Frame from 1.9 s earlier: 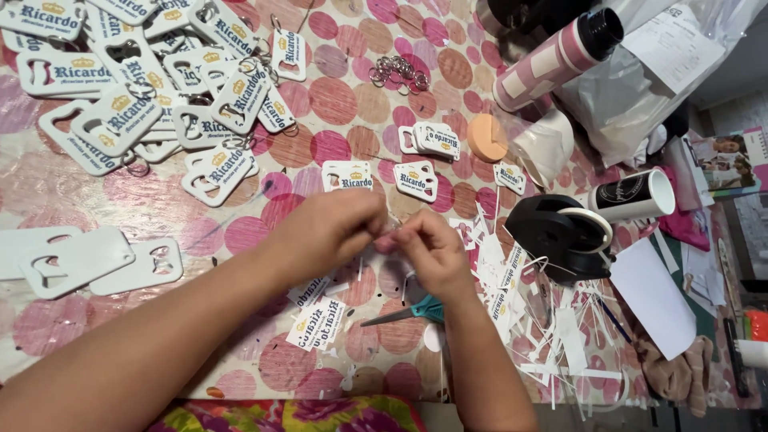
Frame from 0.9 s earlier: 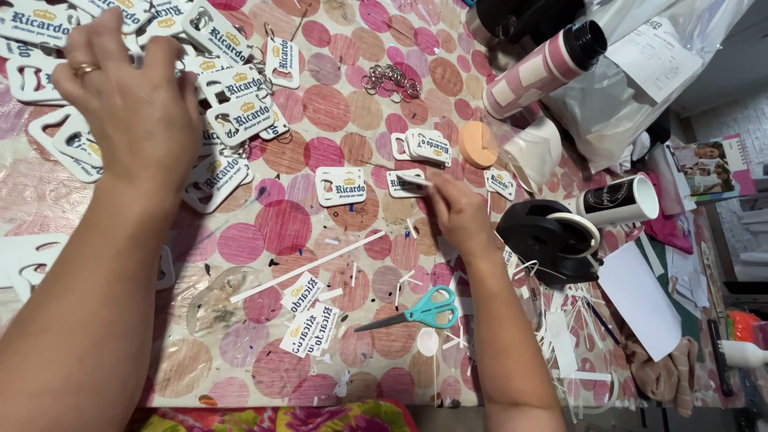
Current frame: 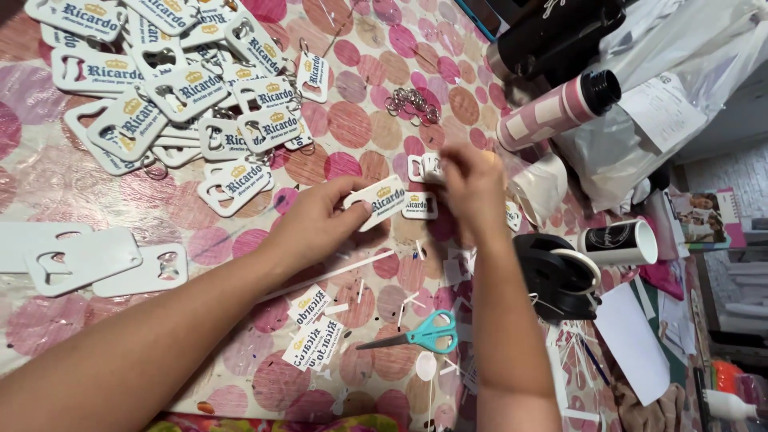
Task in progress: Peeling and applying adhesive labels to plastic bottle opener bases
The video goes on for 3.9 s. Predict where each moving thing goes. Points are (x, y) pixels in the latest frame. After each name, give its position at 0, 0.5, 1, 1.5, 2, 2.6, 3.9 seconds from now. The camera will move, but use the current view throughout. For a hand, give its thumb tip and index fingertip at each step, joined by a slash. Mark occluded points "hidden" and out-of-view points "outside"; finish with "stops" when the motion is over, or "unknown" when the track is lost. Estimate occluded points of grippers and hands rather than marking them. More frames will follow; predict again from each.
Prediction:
white Ricardo bottle opener: (377, 202) (367, 197) (361, 244) (363, 289) (366, 289) (296, 369) (401, 252)
metal key ring with chain: hidden hidden hidden (412, 241) (412, 243) (422, 236) (431, 252)
left hand: (366, 209)/(377, 190) (355, 194)/(367, 186) (390, 231)/(385, 211) (402, 245)/(410, 238) (404, 245)/(410, 239) (347, 320)/(348, 332) (402, 267)/(404, 245)
right hand: (440, 168)/(436, 156) (410, 124)/(411, 121) (427, 204)/(428, 194) (416, 243)/(424, 237) (416, 244)/(422, 245) (429, 237)/(434, 239) (436, 252)/(440, 252)

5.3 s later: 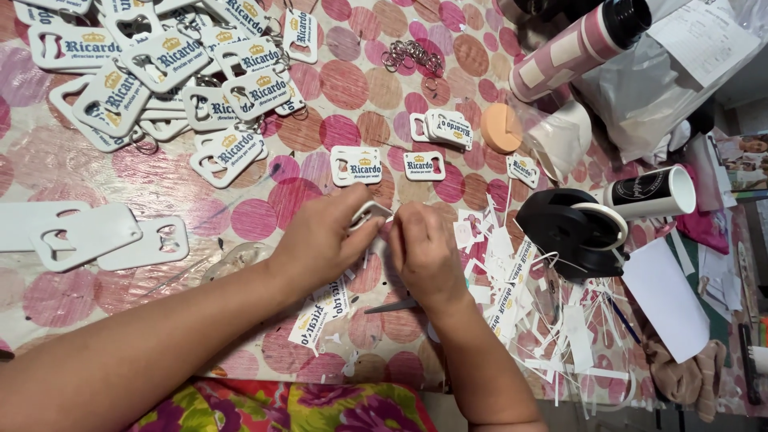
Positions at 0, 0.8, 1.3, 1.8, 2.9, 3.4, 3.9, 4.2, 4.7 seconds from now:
white Ricardo bottle opener: (372, 215) (373, 211) (365, 194) (369, 215) (367, 232) (365, 214) (362, 217) (360, 215) (355, 215)
left hand: (381, 224)/(371, 220) (367, 218)/(380, 207) (374, 203)/(367, 193) (377, 227)/(391, 216) (374, 243)/(390, 241) (372, 223)/(379, 215) (370, 225)/(378, 219) (368, 220)/(378, 213) (366, 220)/(374, 219)
right hand: (395, 220)/(397, 212) (383, 215)/(388, 202) (377, 203)/(378, 195) (398, 208)/(404, 209) (396, 220)/(397, 224) (408, 217)/(408, 221) (400, 215)/(400, 218) (387, 220)/(388, 214) (377, 224)/(377, 213)

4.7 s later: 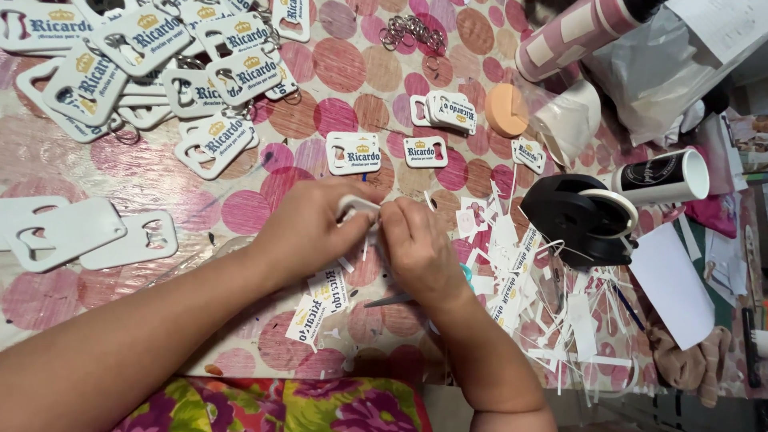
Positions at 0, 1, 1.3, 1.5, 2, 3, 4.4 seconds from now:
white Ricardo bottle opener: (359, 209) (366, 211) (365, 214) (371, 218) (369, 224) (374, 221) hidden
white Ricardo bottle opener: (451, 112) (451, 112) (451, 112) (451, 112) (451, 112) (451, 112) (460, 132)
metal key ring with chain: hidden (402, 215) (401, 214) (405, 219) (416, 229) (395, 206) hidden
left hand: (370, 215)/(379, 213) (374, 233)/(382, 228) (375, 226)/(379, 221) (379, 232)/(386, 224) (388, 229)/(391, 224) (373, 231)/(378, 217) (239, 39)/outside
right hand: (382, 218)/(382, 206) (405, 220)/(398, 213) (411, 217)/(406, 233) (402, 221)/(407, 222) (441, 229)/(422, 238) (395, 222)/(399, 228) (477, 130)/(469, 119)

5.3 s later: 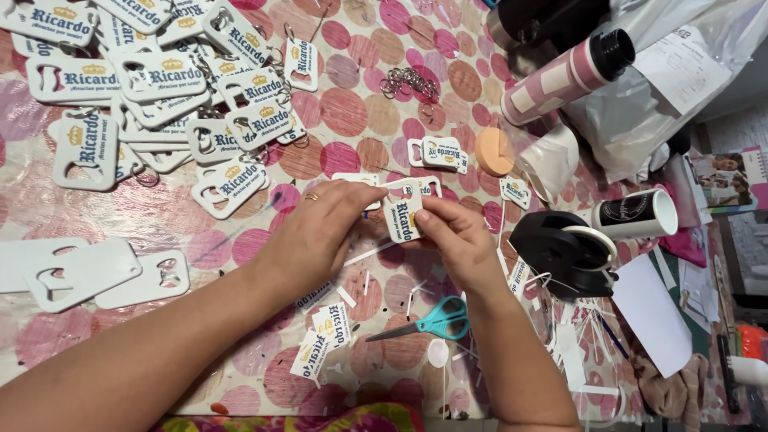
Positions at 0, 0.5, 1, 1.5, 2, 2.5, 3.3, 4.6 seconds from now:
white Ricardo bottle opener: (403, 215) (398, 226) (399, 226) (399, 227) (397, 224) (355, 192) stops
white Ricardo bottle opener: (438, 151) (438, 151) (438, 151) (438, 151) (438, 151) (438, 151) (439, 177) (350, 201)
left hand: (361, 219)/(384, 192) (368, 231)/(367, 217) (365, 236)/(373, 224) (366, 235)/(372, 225) (361, 235)/(370, 221) (314, 168)/(313, 150) (327, 178)/(328, 165) (354, 216)/(364, 205)
right hand: (422, 213)/(409, 197) (411, 216)/(400, 204) (444, 215)/(419, 211) (446, 220)/(424, 216) (426, 227)/(419, 212) (372, 197)/(383, 179) (459, 175)/(455, 166) (425, 159)/(424, 158)

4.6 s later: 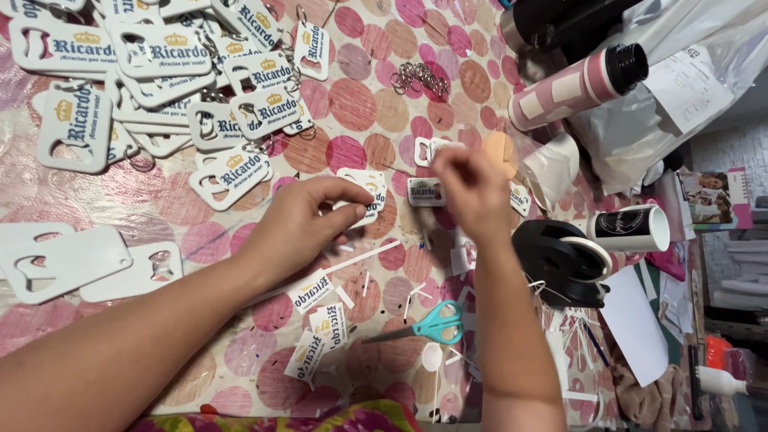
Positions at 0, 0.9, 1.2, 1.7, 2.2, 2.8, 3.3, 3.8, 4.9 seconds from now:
white Ricardo bottle opener: (360, 202) (393, 241) (397, 243) (400, 241) (386, 246) (381, 250) (384, 261) (378, 249) (385, 270)
metal key ring with chain: hidden (400, 248) (402, 250) (405, 246) (412, 244) (402, 244) (408, 247) (414, 249) (412, 282)
left hand: (363, 218)/(374, 206) (387, 254)/(389, 248) (391, 258)/(393, 254) (393, 252)/(395, 253) (388, 255)/(400, 227) (387, 253)/(398, 239) (381, 258)/(386, 252) (399, 258)/(393, 229) (395, 296)/(402, 266)
right hand: (437, 162)/(437, 161) (405, 254)/(414, 249) (408, 248)/(411, 245) (408, 247)/(414, 247) (427, 242)/(428, 244) (412, 247)/(411, 249) (393, 255)/(390, 243) (425, 262)/(408, 271) (419, 284)/(413, 298)

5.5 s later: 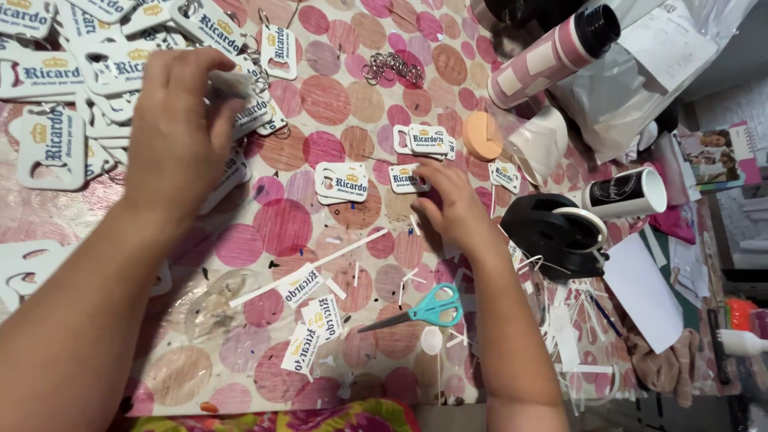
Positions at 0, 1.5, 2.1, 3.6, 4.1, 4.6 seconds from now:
white Ricardo bottle opener: (232, 84) (208, 126) stops
white Ricardo bottle opener: (408, 178) (328, 207) (317, 193) (341, 267) stops
metal key ring with chain: hidden hidden (368, 66) (367, 228) (378, 232) (373, 235)
left hand: (239, 101)/(226, 65) (346, 222)/(343, 193) (341, 216)/(328, 193) (366, 243)/(376, 226) (364, 241)/(373, 238) (362, 238)/(369, 234)
right hand: (415, 201)/(414, 172) (383, 144)/(381, 114) (369, 75)/(368, 73) (377, 238)/(367, 229) (383, 234)/(390, 234) (382, 233)/(381, 237)

